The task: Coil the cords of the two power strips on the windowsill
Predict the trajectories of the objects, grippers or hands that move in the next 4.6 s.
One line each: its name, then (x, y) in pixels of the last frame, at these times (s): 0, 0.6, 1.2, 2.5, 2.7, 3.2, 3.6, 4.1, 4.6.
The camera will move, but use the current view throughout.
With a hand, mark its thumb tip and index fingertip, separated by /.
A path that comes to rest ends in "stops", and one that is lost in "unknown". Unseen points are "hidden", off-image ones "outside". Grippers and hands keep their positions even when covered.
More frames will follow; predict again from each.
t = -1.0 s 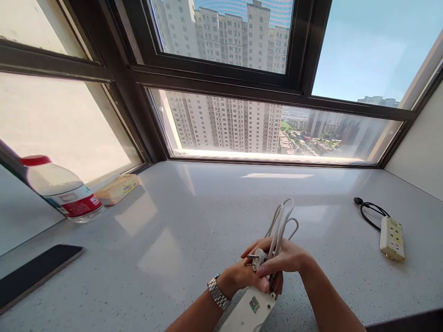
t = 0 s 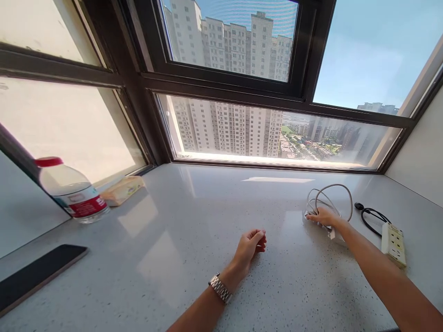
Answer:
white power strip with grey cord: (336, 231) (343, 239) (362, 247) (354, 218) (349, 216) (349, 216) (349, 216) (341, 228) (340, 227)
yellowed power strip with black cord: (394, 244) (394, 244) (394, 244) (394, 244) (394, 244) (400, 238) (400, 237) (377, 234) hidden
left hand: (268, 230)/(265, 240) (269, 230)/(265, 241) (270, 231)/(265, 243) (271, 235)/(267, 247) stops
right hand: (307, 219)/(317, 220) (324, 205)/(323, 195) (328, 233)/(327, 221) (330, 204)/(329, 202) (351, 202)/(349, 200) (361, 210)/(363, 206) (358, 203)/(364, 205) (320, 198)/(319, 192) (326, 188)/(326, 184)

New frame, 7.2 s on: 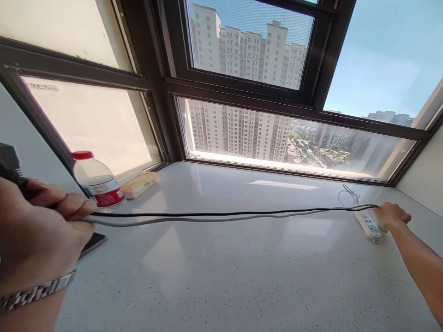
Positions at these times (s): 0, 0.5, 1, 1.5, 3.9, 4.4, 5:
white power strip with grey cord: (369, 224) (375, 230) (372, 230) (374, 229) (352, 224) (360, 229) (362, 240)
yellowed power strip with black cord: (383, 222) (397, 231) (403, 237) (404, 238) (375, 247) (350, 239) (312, 234)
right hand: (370, 200)/(378, 211) (384, 225)/(385, 229) (264, 264)/(265, 245) (311, 234)/(324, 241) (276, 230)/(289, 237) (298, 219)/(310, 227) (311, 223)/(334, 230)

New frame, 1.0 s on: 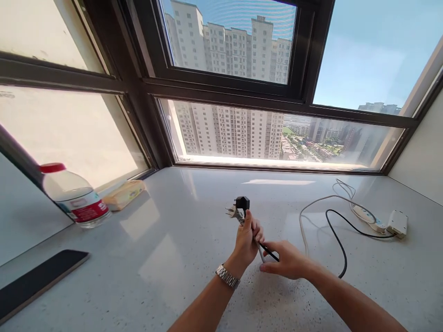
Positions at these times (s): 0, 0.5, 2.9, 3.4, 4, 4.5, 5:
white power strip with grey cord: (368, 219) (369, 217) (348, 214) (355, 218) (357, 228) (351, 227) (350, 227)
yellowed power strip with black cord: (397, 222) (399, 223) (371, 235) (347, 230) (309, 228) (304, 235) (299, 244)
left hand: (250, 208)/(251, 227) (186, 204)/(178, 225) (269, 188)/(252, 200) (202, 171)/(199, 196) (261, 196)/(247, 205) (299, 221)/(287, 230) (292, 208)/(284, 218)
right hand: (264, 263)/(264, 244) (310, 228)/(323, 234) (275, 227)/(288, 233) (296, 214)/(308, 221) (307, 218)/(331, 223) (314, 190)/(301, 210) (286, 205)/(273, 207)

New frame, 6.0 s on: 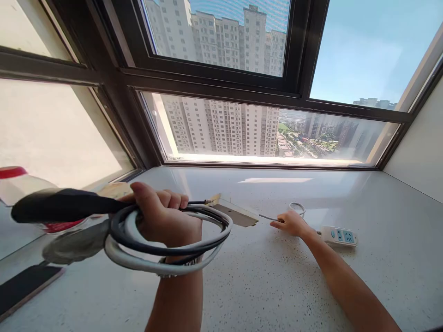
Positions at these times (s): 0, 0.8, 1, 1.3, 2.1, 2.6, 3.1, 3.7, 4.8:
white power strip with grey cord: (339, 236) (343, 200) (334, 194) (332, 194) (329, 194) (334, 193) (344, 193) (335, 194) (326, 195)
yellowed power strip with black cord: (235, 212) (241, 233) (247, 232) (242, 229) (241, 249) (269, 252) (263, 251) (251, 250) (210, 229)
left hand: (133, 179)/(160, 215) (207, 166)/(198, 193) (214, 166)/(203, 193) (201, 163)/(194, 197) (278, 202)/(263, 199) (276, 192)/(288, 224) (337, 258)/(316, 285) (280, 205)/(298, 237) (223, 189)/(211, 192)
right hand: (270, 223)/(281, 230) (317, 199)/(321, 204) (298, 200)/(300, 194) (286, 212)/(289, 204) (306, 201)/(300, 226) (340, 223)/(328, 243) (312, 215)/(307, 222) (300, 186)/(300, 199) (266, 225)/(264, 233)

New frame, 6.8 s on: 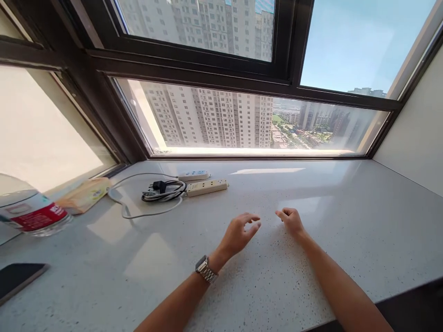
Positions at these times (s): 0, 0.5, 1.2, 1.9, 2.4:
left hand: (257, 217)/(258, 218) (251, 232)/(237, 242) (251, 234)/(240, 245) (251, 237)/(238, 247) (250, 239)/(236, 248)
right hand: (276, 210)/(286, 219) (271, 219)/(286, 223) (271, 221)/(287, 225) (272, 223)/(287, 226) (268, 226)/(283, 231)

